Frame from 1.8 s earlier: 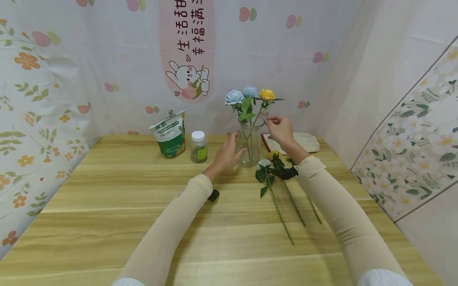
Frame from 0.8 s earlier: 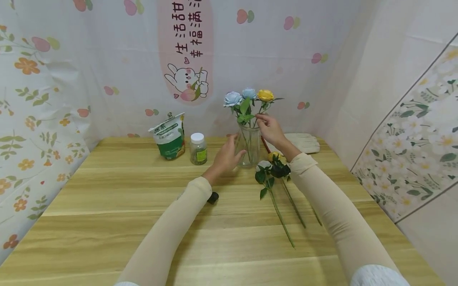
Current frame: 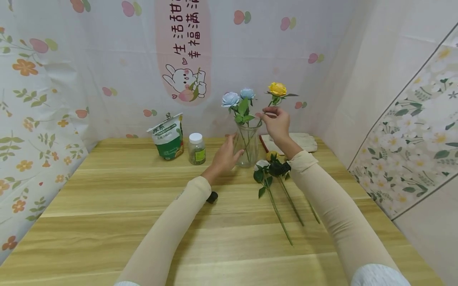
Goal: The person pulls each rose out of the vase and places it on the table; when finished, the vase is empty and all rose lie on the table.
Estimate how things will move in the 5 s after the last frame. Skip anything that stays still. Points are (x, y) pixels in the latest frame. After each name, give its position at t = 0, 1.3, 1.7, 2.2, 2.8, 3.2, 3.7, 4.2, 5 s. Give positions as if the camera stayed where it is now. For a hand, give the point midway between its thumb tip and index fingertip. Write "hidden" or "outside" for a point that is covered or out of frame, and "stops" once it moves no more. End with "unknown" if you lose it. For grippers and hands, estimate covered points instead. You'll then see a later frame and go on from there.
yellow rose: (277, 91) (286, 82) (304, 77) (325, 81) (321, 108) (294, 123) (266, 145) (254, 158) (246, 171)
right hand: (263, 111) (274, 100) (285, 95) (299, 101) (295, 126) (282, 143) (266, 164) (257, 179) (251, 189)

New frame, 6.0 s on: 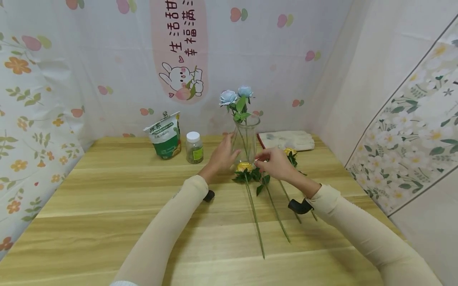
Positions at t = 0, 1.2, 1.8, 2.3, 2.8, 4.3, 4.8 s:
light blue rose: (245, 92) (245, 93) (249, 92) (265, 88) (271, 93) (289, 85) (307, 78)
right hand: (257, 161) (249, 111) (250, 113) (258, 106) (263, 109) (272, 103) (285, 96)

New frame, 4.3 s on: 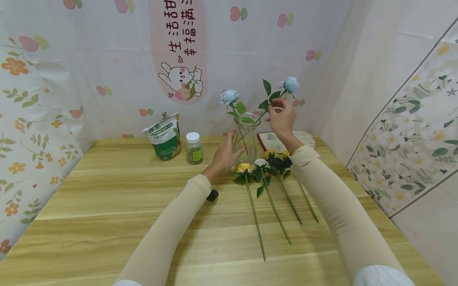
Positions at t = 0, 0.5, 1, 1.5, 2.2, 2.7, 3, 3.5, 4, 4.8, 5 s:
light blue rose: (290, 85) (307, 78) (327, 67) (332, 56) (305, 87) (277, 119) (263, 133) (246, 156) (233, 173) (229, 177) (228, 178)
right hand: (272, 103) (285, 96) (298, 87) (300, 87) (290, 119) (269, 149) (258, 165) (246, 186) (235, 202) (235, 203) (242, 189)

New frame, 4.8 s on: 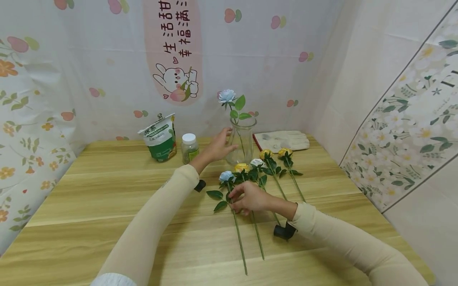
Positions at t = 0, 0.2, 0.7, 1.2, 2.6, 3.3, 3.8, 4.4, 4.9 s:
light blue rose: (227, 97) (227, 97) (227, 97) (227, 97) (218, 96) (245, 84) (264, 85) (287, 90) (306, 90)
right hand: (232, 203) (239, 189) (246, 138) (237, 124) (235, 126) (243, 115) (255, 113) (263, 112) (276, 108)

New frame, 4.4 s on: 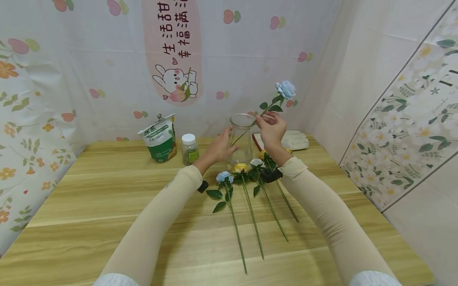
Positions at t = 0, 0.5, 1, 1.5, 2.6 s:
light blue rose: (286, 90) (305, 90) (340, 84) (343, 84) (306, 147)
left hand: (238, 136) (238, 136) (238, 136) (232, 136) (226, 144)
right hand: (262, 113) (275, 108) (302, 100) (318, 115) (315, 169)

